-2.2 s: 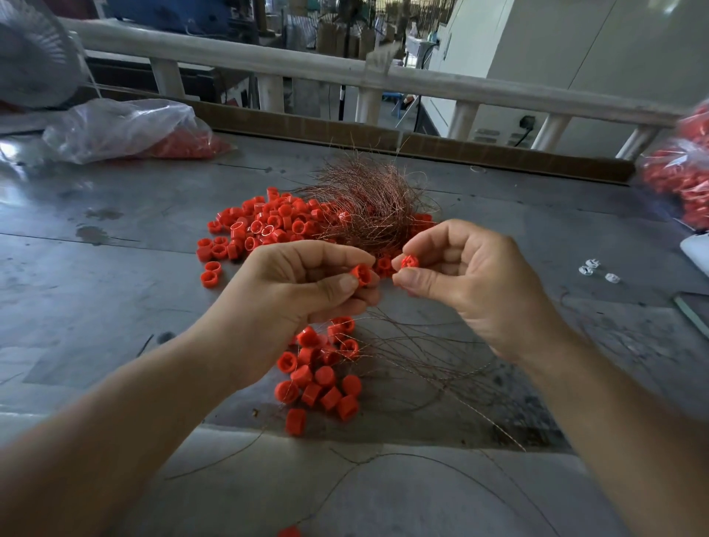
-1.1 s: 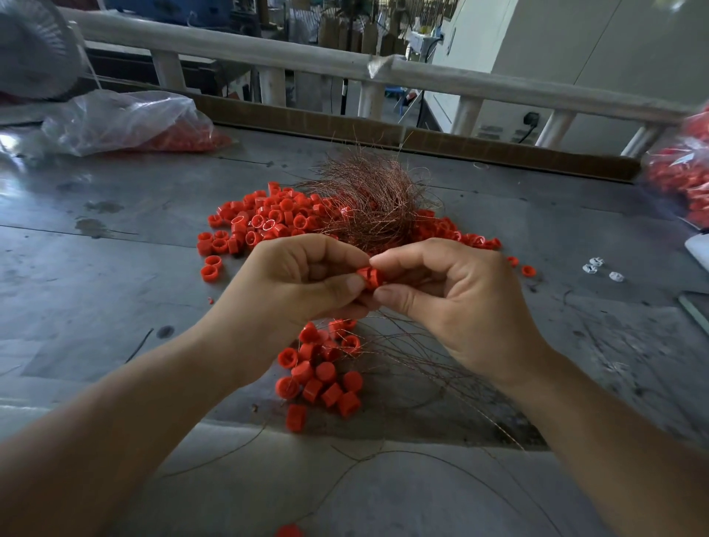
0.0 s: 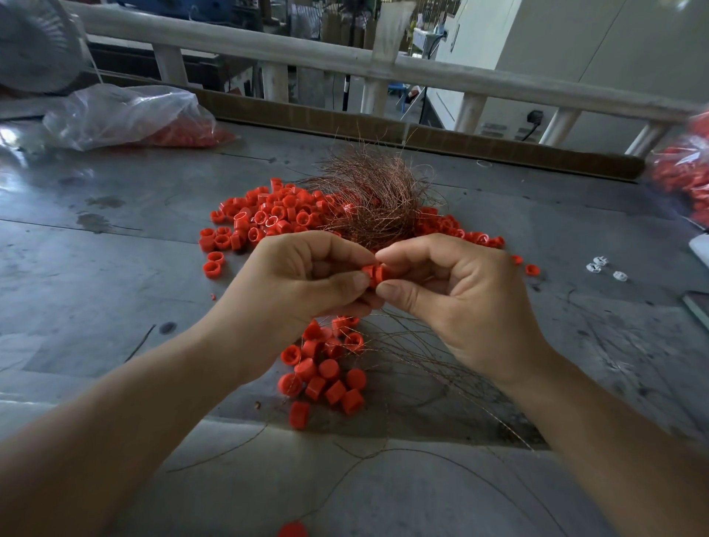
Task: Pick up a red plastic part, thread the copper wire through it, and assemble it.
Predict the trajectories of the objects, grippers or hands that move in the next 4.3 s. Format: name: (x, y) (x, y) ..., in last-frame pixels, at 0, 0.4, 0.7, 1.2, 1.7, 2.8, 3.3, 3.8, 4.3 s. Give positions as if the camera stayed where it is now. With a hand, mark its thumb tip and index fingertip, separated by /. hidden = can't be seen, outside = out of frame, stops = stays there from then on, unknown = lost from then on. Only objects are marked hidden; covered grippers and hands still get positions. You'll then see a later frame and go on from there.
red plastic cap: (369, 275) (371, 278) (374, 284) (378, 282) (384, 295) (380, 294) (327, 255) (324, 334) hidden
thin copper wire: hidden hidden hidden hidden hidden hidden (374, 262) (381, 332) hidden
left hand: (370, 291)/(383, 270) (371, 295)/(386, 273) (371, 301)/(384, 282) (372, 300)/(389, 282) (388, 314)/(403, 268) (380, 283)/(403, 247) (344, 239)/(352, 223) (265, 214)/(274, 201) (284, 283)/(283, 262)
right hand: (370, 288)/(367, 255) (367, 292)/(368, 258) (372, 293)/(370, 259) (373, 294)/(374, 254) (370, 306)/(360, 259) (351, 314)/(363, 250) (393, 265)/(388, 263) (369, 321)/(366, 321) (376, 296)/(390, 313)

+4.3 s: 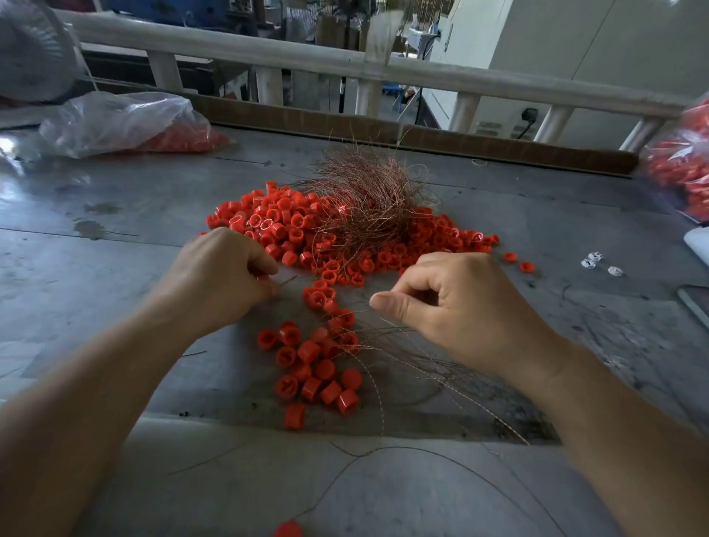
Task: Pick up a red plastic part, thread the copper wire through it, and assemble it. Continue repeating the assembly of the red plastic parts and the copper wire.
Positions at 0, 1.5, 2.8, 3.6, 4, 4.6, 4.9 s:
red plastic cap: hidden hidden (362, 280) (359, 267) (356, 264) (358, 267) (360, 269)
left hand: (280, 285)/(279, 265) (325, 280)/(344, 259) (370, 282)/(368, 280) (372, 302)/(378, 261) (362, 295)/(375, 251) (375, 301)/(377, 258) (375, 301)/(377, 258)
right hand: (368, 297)/(385, 313) (397, 261)/(400, 234) (363, 284)/(359, 253) (397, 249)/(390, 248) (398, 249)/(390, 250) (377, 274)/(371, 276) (380, 272)/(376, 277)

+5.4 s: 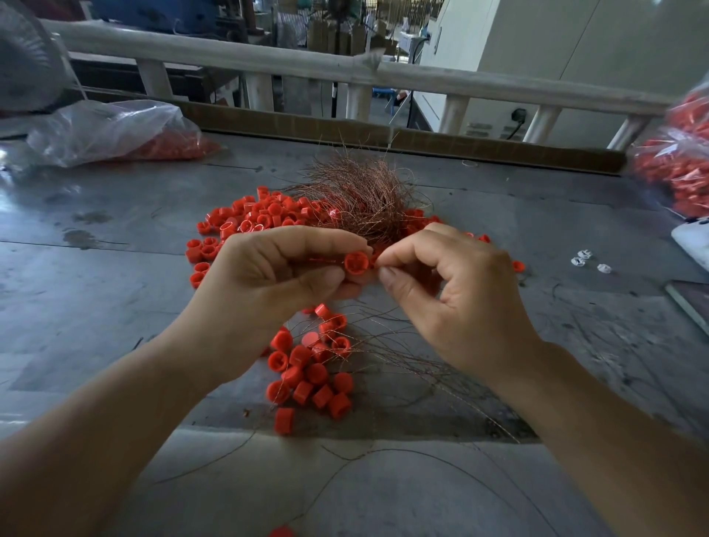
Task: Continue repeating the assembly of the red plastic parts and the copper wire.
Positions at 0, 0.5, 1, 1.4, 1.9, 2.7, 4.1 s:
red plastic cap: (357, 262) (356, 263) (353, 263) (366, 291) (358, 284) (358, 284) (348, 277)
thin copper wire: (373, 266) (374, 266) (374, 270) (372, 332) (381, 320) (383, 320) hidden
left hand: (342, 282)/(369, 242) (342, 280)/(369, 241) (342, 290)/(370, 250) (359, 305)/(384, 284) (348, 304)/(373, 278) (344, 302)/(371, 277) (342, 293)/(369, 267)
right hand: (379, 266)/(373, 270) (381, 265)/(375, 268) (373, 272)/(369, 270) (354, 319)/(377, 294) (432, 251)/(442, 271) (440, 252)/(434, 251) (367, 279)/(363, 253)

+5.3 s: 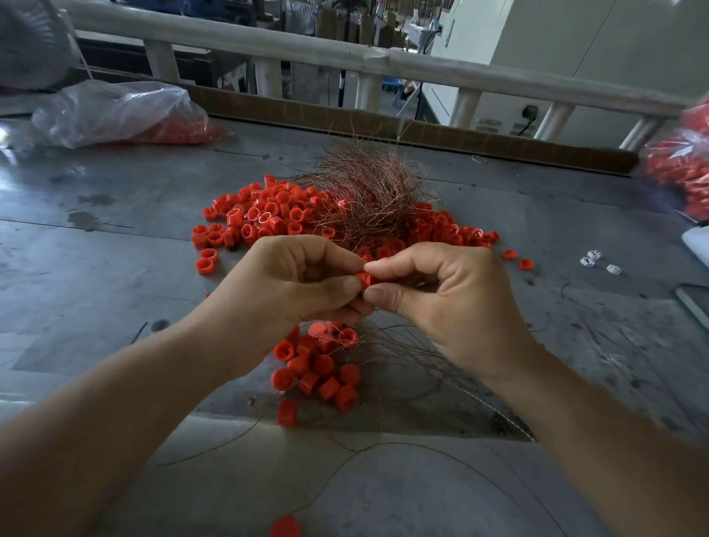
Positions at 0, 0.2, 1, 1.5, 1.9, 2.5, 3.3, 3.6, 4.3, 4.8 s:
red plastic cap: (362, 280) (364, 283) (367, 286) (372, 302) (375, 300) (360, 258) (309, 274) (319, 328) stops
thin copper wire: hidden hidden hidden hidden hidden hidden (365, 280) (375, 323) hidden hidden
left hand: (359, 295)/(379, 284) (361, 299)/(377, 285) (362, 300)/(389, 288) (381, 313)/(385, 282) (412, 330)/(397, 252) (386, 304)/(389, 237) (318, 259)/(336, 237) (254, 223)/(269, 211) (296, 258)/(294, 252) (292, 266)/(296, 257)
right hand: (356, 294)/(354, 263) (358, 295)/(356, 261) (361, 297)/(361, 261) (357, 317)/(345, 257) (358, 306)/(355, 297) (340, 315)/(347, 280) (378, 280)/(373, 288) (366, 307)/(367, 316) (397, 238)/(407, 265) (405, 235)/(413, 259)

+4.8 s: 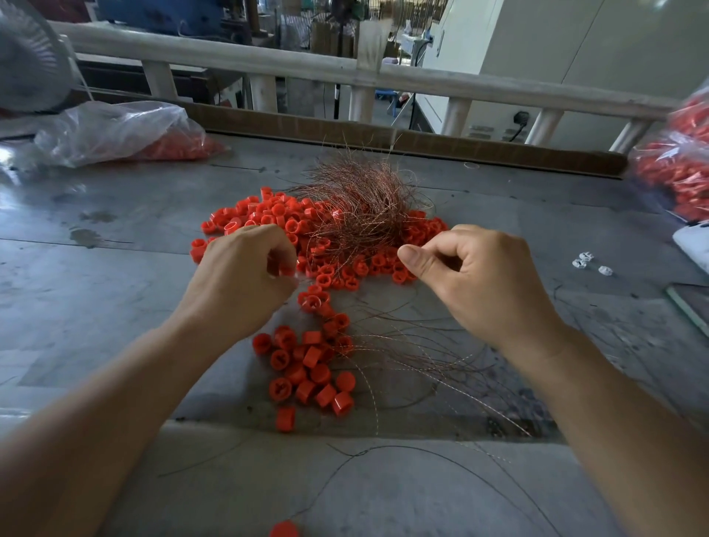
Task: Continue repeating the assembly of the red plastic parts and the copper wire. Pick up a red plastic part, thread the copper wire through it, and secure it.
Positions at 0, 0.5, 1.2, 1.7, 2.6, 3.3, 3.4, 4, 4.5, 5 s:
red plastic cap: hidden hidden hidden hidden (340, 282) (354, 296) (351, 296) (355, 273) (365, 270) (367, 268)
thin copper wire: hidden hidden hidden hidden (412, 202) (371, 277) (368, 275) (370, 275) (379, 272) (381, 271)
left hand: (289, 276)/(293, 267) (355, 297)/(349, 276) (354, 290)/(362, 265) (349, 294)/(363, 272) (351, 301)/(364, 269) (376, 284)/(377, 272) (364, 278)/(375, 269) (374, 297)/(369, 262) (366, 302)/(382, 251) (362, 286)/(380, 244)
right hand: (396, 243)/(406, 265) (392, 249)/(400, 270) (406, 252)/(402, 255) (407, 240)/(405, 211) (439, 199)/(439, 170) (379, 279)/(367, 266) (377, 278)/(367, 261) (375, 272)/(373, 274) (379, 271)/(379, 276) (383, 271)/(381, 277)

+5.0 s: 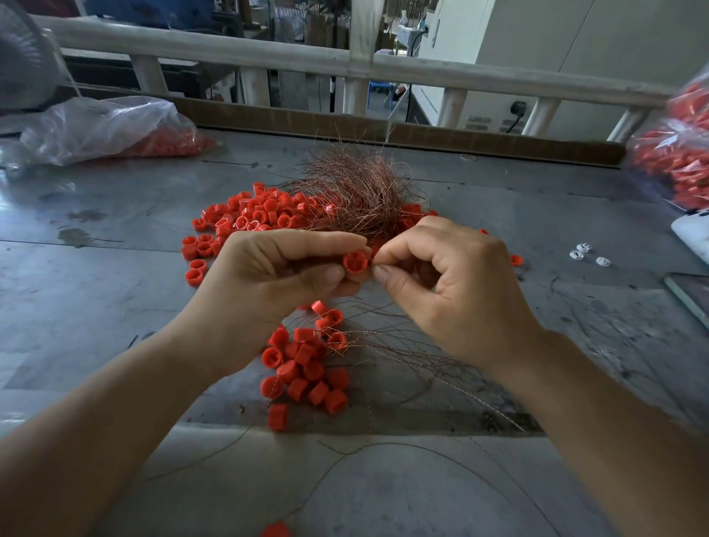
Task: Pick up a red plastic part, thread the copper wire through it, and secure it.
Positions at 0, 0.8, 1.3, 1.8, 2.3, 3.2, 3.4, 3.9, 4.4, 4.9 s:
red plastic cap: (356, 262) (355, 271) (347, 267) (351, 268) (351, 273) (350, 280) (351, 284) (352, 285) (353, 295) (364, 292)
thin copper wire: (371, 265) (369, 311) (374, 311) (378, 311) (374, 307) hidden hidden hidden hidden hidden
small red plastic insert: hidden hidden hidden hidden (389, 245) (357, 280) (359, 284) (357, 285) hidden hidden
left hand: (351, 281)/(369, 237) (343, 292)/(368, 265) (334, 287)/(362, 262) (338, 288)/(366, 263) (338, 290)/(368, 268) (347, 298)/(368, 279) (347, 302)/(362, 282) (345, 301)/(369, 286) (360, 312)/(366, 257) (371, 307)/(375, 225)
right hand: (374, 265)/(372, 271) (349, 299)/(378, 277) (439, 253)/(434, 252) (437, 256)/(435, 256) (391, 265)/(378, 236) (348, 295)/(343, 265) (348, 297)/(345, 268) (344, 295)/(345, 256) (333, 309)/(319, 272) (343, 298)/(347, 300)

